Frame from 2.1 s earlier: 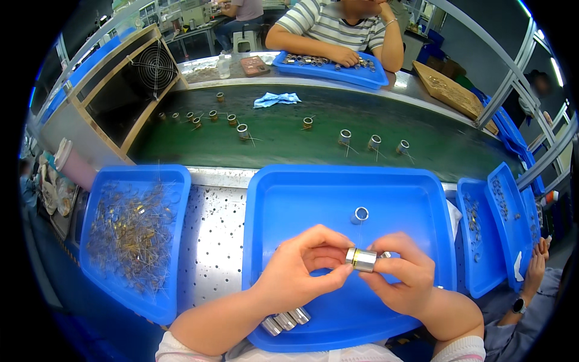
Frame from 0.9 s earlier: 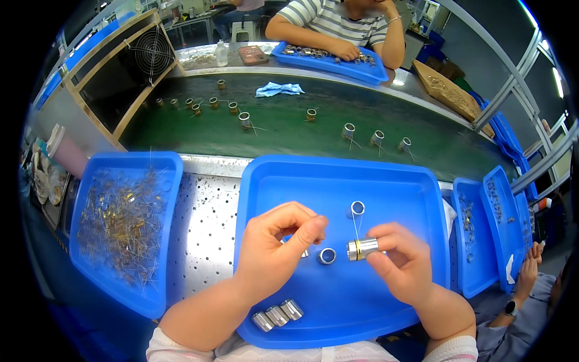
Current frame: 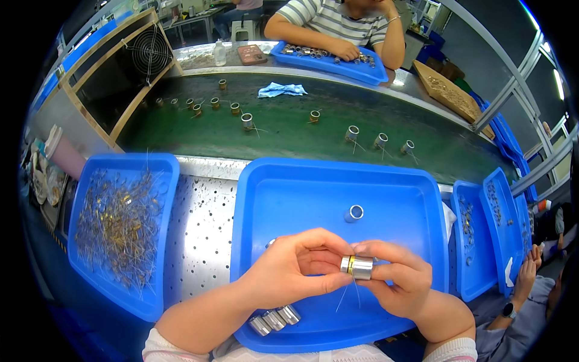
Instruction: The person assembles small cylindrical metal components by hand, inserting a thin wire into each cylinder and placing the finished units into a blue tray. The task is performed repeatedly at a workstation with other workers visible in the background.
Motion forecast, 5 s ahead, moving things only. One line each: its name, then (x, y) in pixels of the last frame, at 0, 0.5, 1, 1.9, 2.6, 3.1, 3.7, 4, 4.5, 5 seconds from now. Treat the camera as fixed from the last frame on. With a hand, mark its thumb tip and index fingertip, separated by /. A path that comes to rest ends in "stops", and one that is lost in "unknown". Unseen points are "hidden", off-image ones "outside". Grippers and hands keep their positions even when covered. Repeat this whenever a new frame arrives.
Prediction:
silver metal cylinder: (361, 268) (361, 266) (356, 248) (324, 329) stops
silver metal cylinder: (408, 147) (408, 147) (408, 147) (416, 149) (367, 253) (365, 259) (367, 261) (364, 270) (367, 277) (366, 277)
metal ring with wire leads: (346, 264) (346, 265) (335, 249) (122, 247) hidden hidden hidden hidden hidden hidden
metal ring with wire leads: hidden hidden hidden hidden (346, 244) (343, 256) (343, 259) (342, 265) stops
left hand: (345, 280)/(350, 251) (344, 279)/(348, 250) (337, 261)/(339, 238) (137, 253)/(132, 232) (341, 256)/(342, 233) (339, 268)/(340, 242) (338, 273)/(340, 240) (343, 284)/(345, 251) stops
right hand: (353, 280)/(364, 271) (355, 278)/(366, 269) (359, 263)/(369, 253) (414, 149)/(416, 147) (367, 253)/(367, 242) (358, 264)/(357, 257) (354, 271)/(361, 258) (352, 278)/(363, 268) (357, 276)/(369, 272) (356, 274)/(368, 272)

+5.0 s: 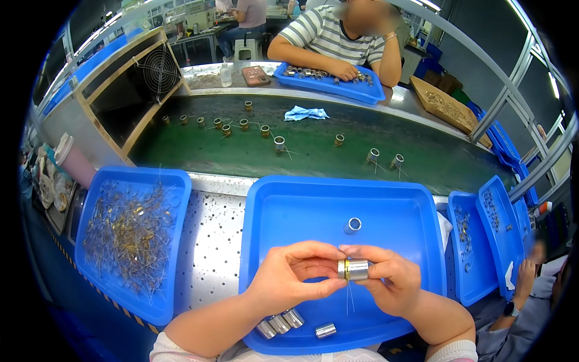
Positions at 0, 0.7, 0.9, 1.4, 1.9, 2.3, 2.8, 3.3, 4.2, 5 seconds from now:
silver metal cylinder: (357, 270) (352, 274) (353, 273) (356, 272) (354, 265) (350, 259) (354, 256) (355, 261) (367, 252) (344, 263)
left hand: (340, 286)/(342, 256) (339, 286)/(342, 257) (341, 287)/(342, 257) (338, 287)/(341, 259) (339, 273)/(341, 259) (335, 250)/(340, 268) (339, 253)/(346, 269) (337, 254)/(342, 281) (342, 275)/(342, 261) (329, 272)/(327, 264)
right hand: (354, 278)/(365, 275) (350, 280)/(361, 276) (350, 280)/(362, 274) (353, 283)/(361, 278) (352, 275)/(360, 270) (351, 273)/(351, 262) (356, 269)/(358, 262) (357, 267)/(361, 268) (363, 258)/(365, 262) (343, 283)/(353, 277)

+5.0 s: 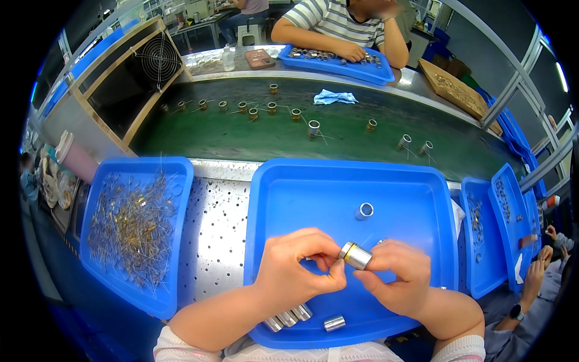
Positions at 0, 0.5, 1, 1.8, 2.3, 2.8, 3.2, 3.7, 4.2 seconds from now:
silver metal cylinder: (359, 258) (368, 246) (368, 257) (365, 261) (364, 261) (364, 253) (363, 253) (355, 254) (348, 255)
metal ring with wire leads: (346, 251) (355, 244) (353, 256) (351, 259) (349, 259) (349, 254) (346, 254) (326, 248) hidden
left hand: (339, 263)/(337, 254) (348, 261)/(354, 246) (350, 270)/(355, 244) (351, 273)/(358, 243) (349, 275)/(350, 246) (349, 269)/(351, 240) (345, 268)/(348, 241) (309, 220)/(333, 226) (120, 225)/(115, 208)
right hand: (354, 274)/(365, 268) (365, 261)/(373, 250) (364, 270)/(374, 259) (363, 271)/(372, 265) (360, 271)/(371, 265) (362, 264)/(375, 258) (363, 263)/(376, 256) (368, 234)/(378, 227) (449, 159)/(450, 154)

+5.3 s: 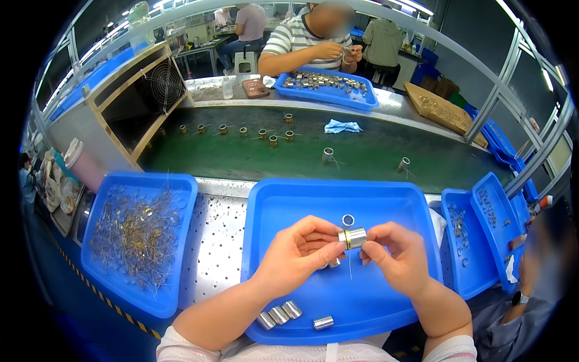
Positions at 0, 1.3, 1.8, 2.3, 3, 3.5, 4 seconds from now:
silver metal cylinder: (356, 237) (354, 259) (368, 230) (335, 307) stops
silver metal cylinder: (404, 164) (404, 164) (404, 164) (404, 164) (382, 168) (342, 243) (344, 246)
metal ring with wire leads: (344, 240) (339, 256) (342, 244) (147, 226) hidden hidden hidden
metal ring with wire leads: hidden hidden hidden hidden (374, 169) (332, 246) (333, 248)
left hand: (340, 247)/(339, 231) (338, 272)/(340, 245) (340, 256)/(340, 235) (150, 247)/(150, 231) (318, 245)/(322, 229) (330, 251)/(330, 239) (329, 260)/(326, 230)
right hand: (364, 246)/(363, 239) (348, 267)/(356, 259) (369, 237)/(372, 230) (401, 196)/(402, 194) (387, 173)/(384, 175) (347, 252)/(349, 251) (349, 256)/(348, 251)

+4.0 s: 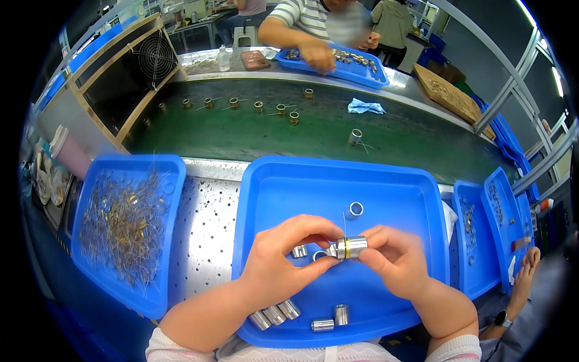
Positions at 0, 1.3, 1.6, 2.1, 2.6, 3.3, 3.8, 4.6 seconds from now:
silver metal cylinder: (356, 246) (357, 249) (354, 252) (358, 256) (356, 252) (356, 247) (365, 236) (365, 236)
silver metal cylinder: (355, 137) (355, 137) (355, 137) (355, 137) (355, 137) (355, 137) (355, 137) (352, 175)
metal ring with wire leads: (342, 248) (342, 247) (339, 249) (342, 256) (339, 250) (339, 247) (294, 263) hidden
left hand: (337, 261)/(336, 226) (336, 261)/(339, 230) (338, 269)/(343, 238) (343, 271)/(343, 242) (339, 266)/(343, 240) (337, 261)/(342, 234) (283, 278)/(285, 249) (257, 250)/(264, 226)
right hand: (360, 257)/(359, 251) (351, 264)/(359, 253) (349, 263)/(358, 255) (352, 264)/(364, 258) (350, 262)/(361, 256) (351, 260)/(362, 251) (373, 199)/(381, 196) (366, 172)/(364, 168)

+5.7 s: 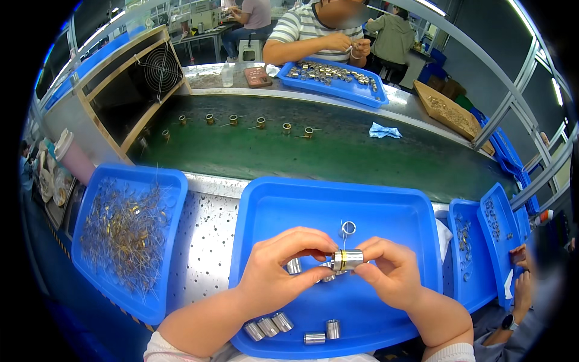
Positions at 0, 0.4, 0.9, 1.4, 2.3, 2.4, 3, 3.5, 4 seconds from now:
silver metal cylinder: (350, 260) (349, 264) (345, 266) (340, 267) (341, 260) (342, 260) (343, 266) (339, 269) (336, 271)
right hand: (352, 270)/(355, 263) (354, 272)/(359, 266) (351, 273)/(361, 272) (345, 276)/(360, 273) (350, 273)/(361, 265) (350, 273)/(361, 265) (349, 275)/(361, 266) (353, 274)/(359, 269) (355, 276)/(357, 270)

